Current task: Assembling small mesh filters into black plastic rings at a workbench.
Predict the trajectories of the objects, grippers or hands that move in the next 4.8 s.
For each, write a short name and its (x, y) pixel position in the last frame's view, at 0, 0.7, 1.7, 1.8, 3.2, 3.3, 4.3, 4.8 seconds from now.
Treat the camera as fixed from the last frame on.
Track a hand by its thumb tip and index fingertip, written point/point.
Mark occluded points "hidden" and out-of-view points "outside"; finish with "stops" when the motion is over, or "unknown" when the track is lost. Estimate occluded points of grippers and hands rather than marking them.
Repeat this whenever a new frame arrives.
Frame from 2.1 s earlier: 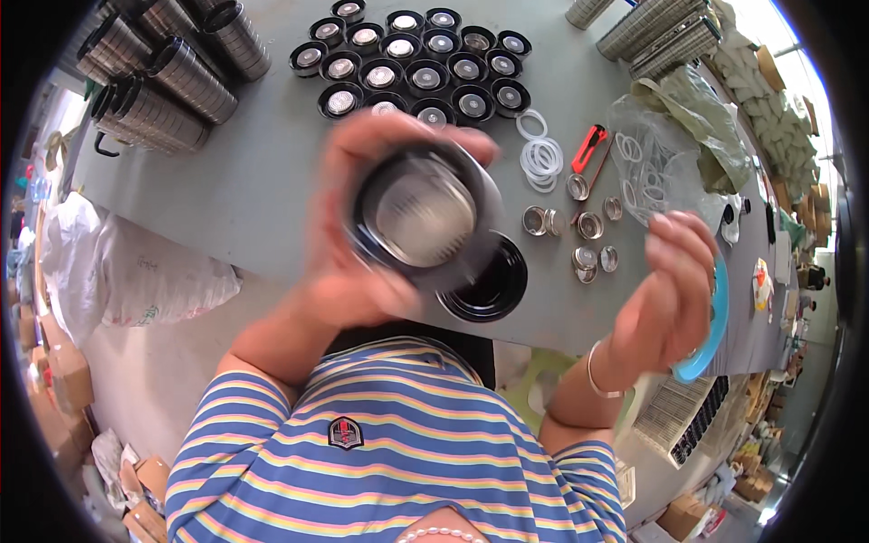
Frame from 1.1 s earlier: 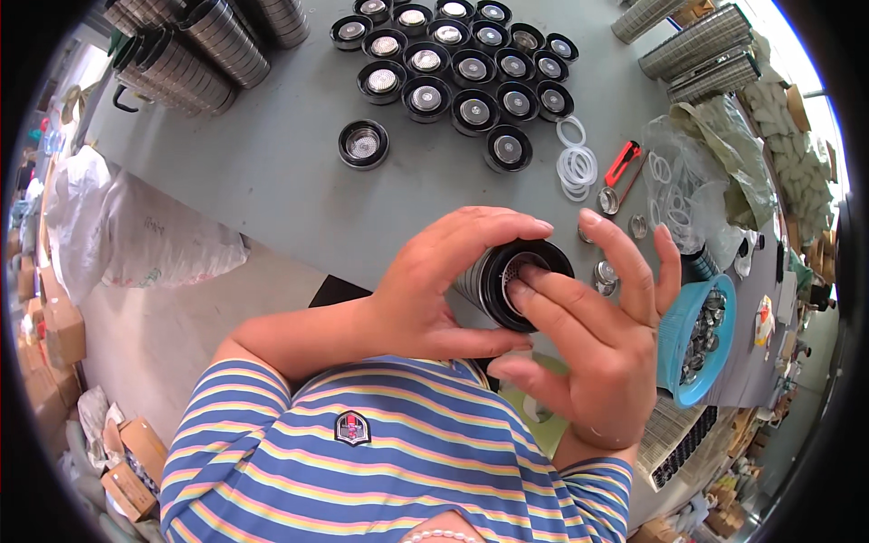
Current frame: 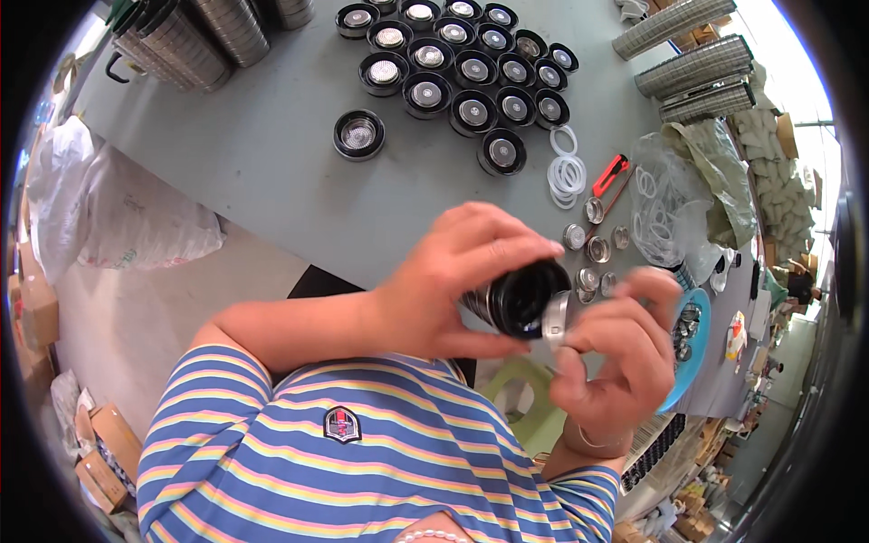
black plastic ring: (530, 296) (531, 293) (361, 132) (363, 132) (370, 107) stops
black plastic ring: hidden hidden (628, 294) (613, 296) (512, 278) (513, 278) (520, 274) (510, 234)
small mesh filter: (555, 320) (528, 291) (356, 133) (358, 134) hidden hidden hidden hidden
small mesh filter: hidden hidden hidden hidden (596, 247) (599, 248) (517, 272) (506, 235)
left hand: (520, 338)/(555, 250) (520, 347)/(554, 241) (378, 151)/(360, 96) (379, 148)/(360, 96) (494, 329)/(517, 234) (495, 328)/(518, 232) (506, 325)/(527, 229) (495, 303)/(484, 154)
right hand: (550, 345)/(564, 338) (509, 335)/(526, 308) (626, 347)/(638, 260) (613, 345)/(629, 260) (589, 258)/(595, 251) (593, 258)/(598, 251) (499, 317)/(517, 295) (596, 284)/(601, 255)

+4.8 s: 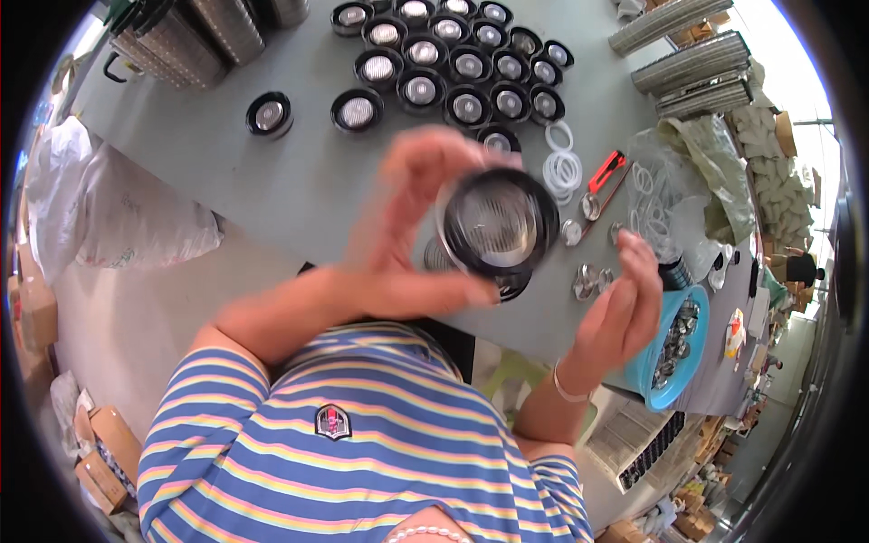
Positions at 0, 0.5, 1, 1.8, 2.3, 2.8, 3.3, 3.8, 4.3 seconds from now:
black plastic ring: (498, 221) (366, 148) stops
black plastic ring: (510, 269) (510, 269) (499, 263) (501, 269) (498, 264) (293, 179) (305, 163) stops
black plastic ring: hidden hidden hidden hidden hidden (491, 263) (491, 263) (493, 268) (477, 251)
small mesh filter: hidden (568, 255) (500, 261) (499, 268) (497, 261) hidden hidden hidden hidden
small mesh filter: hidden hidden hidden (568, 232) (568, 232) (573, 231) (565, 264) (492, 269) (477, 255)
left hand: (486, 293)/(472, 144) (411, 194)/(411, 118) (490, 313)/(520, 220) (490, 314)/(521, 223) (489, 311)/(523, 224) (309, 210)/(292, 155) (468, 319)/(481, 212) (490, 313)/(511, 230) (477, 293)/(499, 202)
right hand: (590, 275)/(595, 246) (550, 274)/(555, 264) (476, 299)/(496, 271) (465, 311)/(486, 273) (465, 305)/(499, 280) (570, 245)/(586, 225) (540, 265)/(557, 263) (474, 302)/(490, 271) (508, 289)/(523, 259)

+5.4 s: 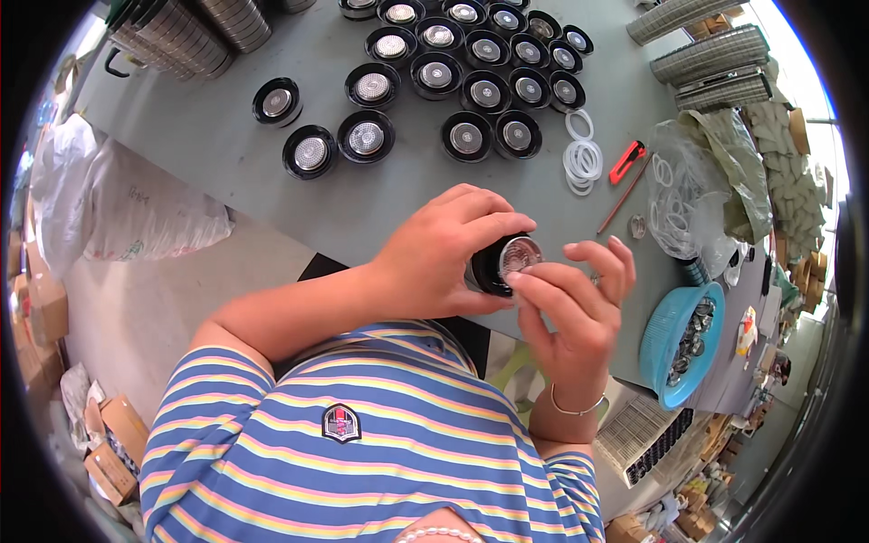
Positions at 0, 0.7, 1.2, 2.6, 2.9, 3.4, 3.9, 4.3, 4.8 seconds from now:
black plastic ring: (502, 263) (481, 209) (439, 167) (461, 156) stops
black plastic ring: hidden (494, 254) (494, 254) (494, 254) (496, 254) (496, 257) (481, 236) (351, 163) (361, 192)
small mesh filter: (520, 259) (466, 210) hidden hidden hidden hidden hidden hidden hidden
small mesh filter: hidden hidden (607, 251) (574, 252) (496, 252) (494, 257) (477, 238) hidden hidden
small mesh filter: hidden hidden hidden hidden (604, 279) (604, 279) (604, 279) (596, 266) (481, 251)
left hand: (501, 294)/(533, 223) (475, 261)/(463, 158) (455, 198)/(411, 147) (439, 200)/(392, 98) (487, 302)/(505, 211) (485, 295)/(508, 216) (472, 279)/(489, 187) (368, 194)/(349, 143) (470, 293)/(492, 211)
right hand: (526, 291)/(522, 280) (563, 278)/(586, 251) (605, 251)/(611, 244) (564, 268)/(567, 265) (489, 281)/(496, 268) (478, 292)/(490, 265) (504, 291)/(523, 261) (586, 284)/(591, 277) (472, 286)/(481, 269)

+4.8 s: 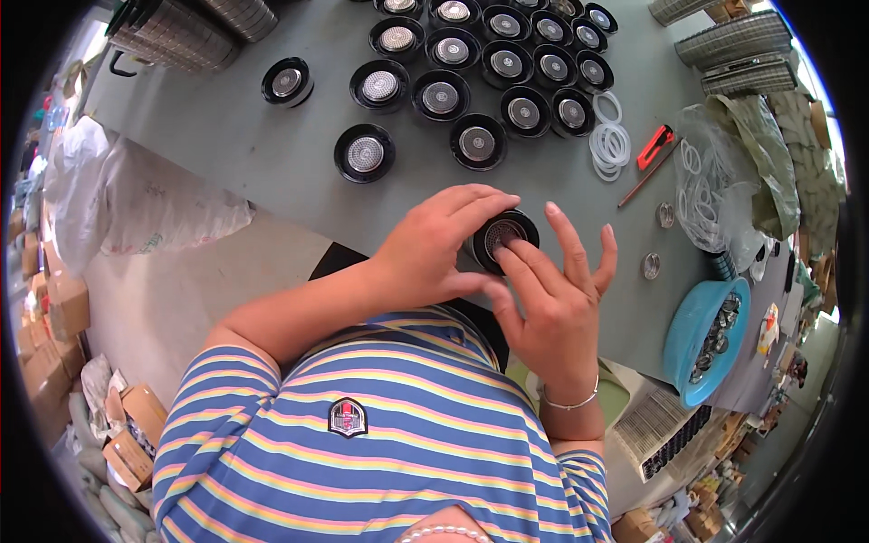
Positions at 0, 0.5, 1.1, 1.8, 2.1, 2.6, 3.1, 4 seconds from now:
black plastic ring: (505, 242) (436, 177) stops
black plastic ring: hidden (492, 236) (492, 236) (489, 233) (302, 152) (298, 123) (317, 112) (317, 112)
small mesh filter: (504, 240) (436, 180) hidden hidden hidden hidden hidden hidden
small mesh filter: (652, 266) (612, 263) (561, 259) (488, 233) (302, 152) (299, 123) hidden hidden
small mesh filter: (665, 214) (665, 214) (665, 214) (665, 214) (665, 217) (662, 215) (661, 213) (494, 234)
left hand: (492, 284)/(516, 198) (449, 232)/(446, 143) (424, 223)/(444, 151) (480, 266)/(496, 190) (329, 177)/(289, 120) (316, 154)/(295, 94) (347, 200)/(362, 150) (387, 218)/(380, 179)
right hand: (494, 277)/(504, 259) (616, 268)/(634, 248) (550, 273)/(566, 257) (482, 269)/(496, 238) (657, 230)/(669, 218) (653, 229)/(663, 221) (653, 230)/(662, 220) (495, 259)/(497, 252)

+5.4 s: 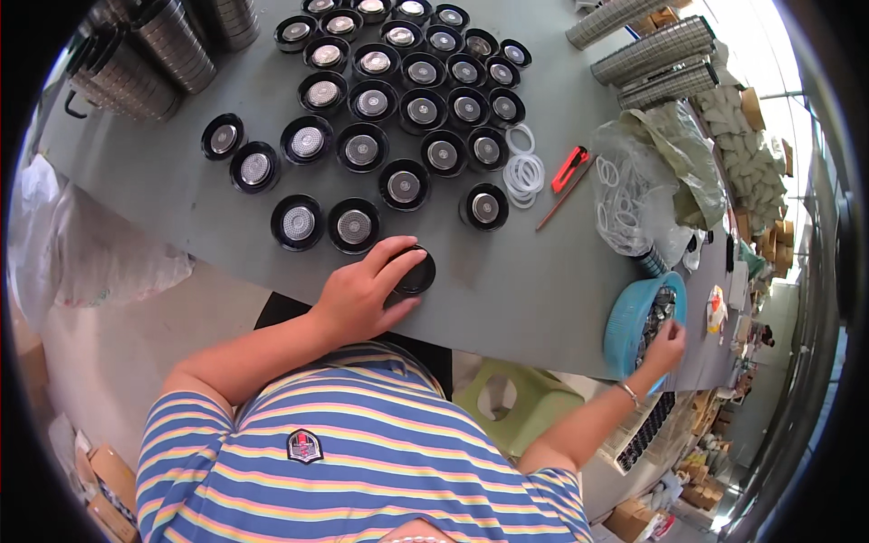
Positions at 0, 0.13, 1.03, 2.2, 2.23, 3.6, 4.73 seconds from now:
black plastic ring: (411, 269) (418, 270) (413, 269) (417, 275) (419, 274) (453, 218) (453, 218)
small mesh filter: hidden hidden hidden (417, 274) (417, 274) (453, 219) (453, 219)
left hand: (409, 304)/(420, 254) (414, 303)/(426, 255) (412, 300)/(424, 255) (418, 301)/(424, 244) (417, 302)/(425, 245) (411, 285)/(425, 257) (469, 170)/(504, 187)
right hand: (668, 320)/(672, 321) (641, 341)/(645, 335) (637, 339)/(640, 337) (424, 290)/(428, 278) (423, 292)/(426, 279) (606, 252)/(632, 241) (657, 290)/(665, 294)

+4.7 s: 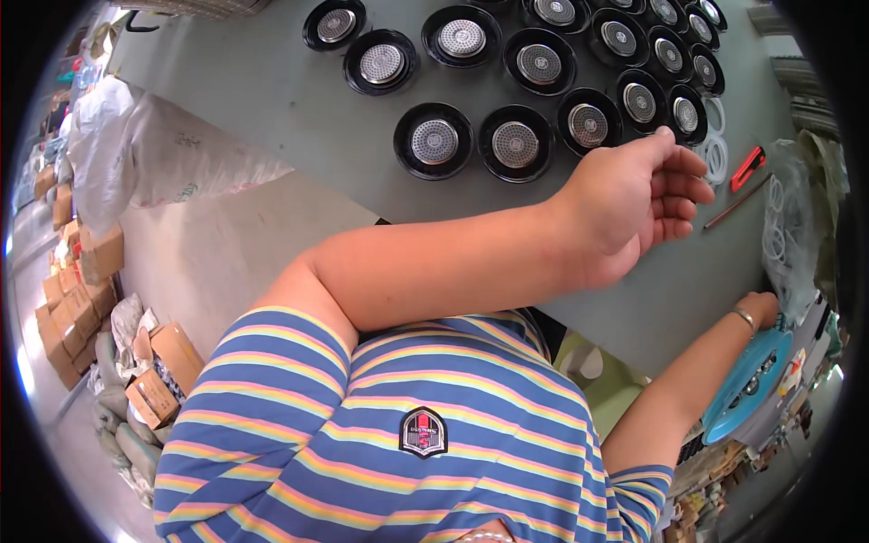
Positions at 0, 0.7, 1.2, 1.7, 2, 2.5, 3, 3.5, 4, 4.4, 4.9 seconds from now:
black plastic ring: hidden hidden (718, 261) (641, 288) (651, 290) (674, 294) (614, 294) (602, 290) (610, 299) (617, 299) (619, 303)
short stack of black rings: hidden (761, 269) (726, 286) (698, 276) (665, 289) (672, 296) (612, 296) (600, 292) (607, 299) (612, 300) (615, 304)
small mesh filter: hidden hidden hidden hidden hidden hidden hidden (709, 300) (674, 245) stops
left hand: (659, 130)/(696, 169) (644, 147)/(678, 186) (660, 301)/(704, 254) (644, 277)/(654, 253) (657, 267)/(662, 257) (674, 325)/(704, 270) (605, 326)/(649, 283) (594, 322)/(639, 272) (598, 333)/(646, 280) (602, 334)/(651, 280) (607, 338)/(652, 284)
right hand: (758, 304)/(763, 312) (761, 255)/(756, 260) (729, 278)/(731, 278) (668, 276)/(713, 279) (630, 289)/(686, 271) (721, 359)/(747, 354) (720, 347)/(737, 333) (702, 306)/(731, 287) (654, 295)/(684, 272) (650, 291)/(660, 285) (665, 299)/(679, 301)

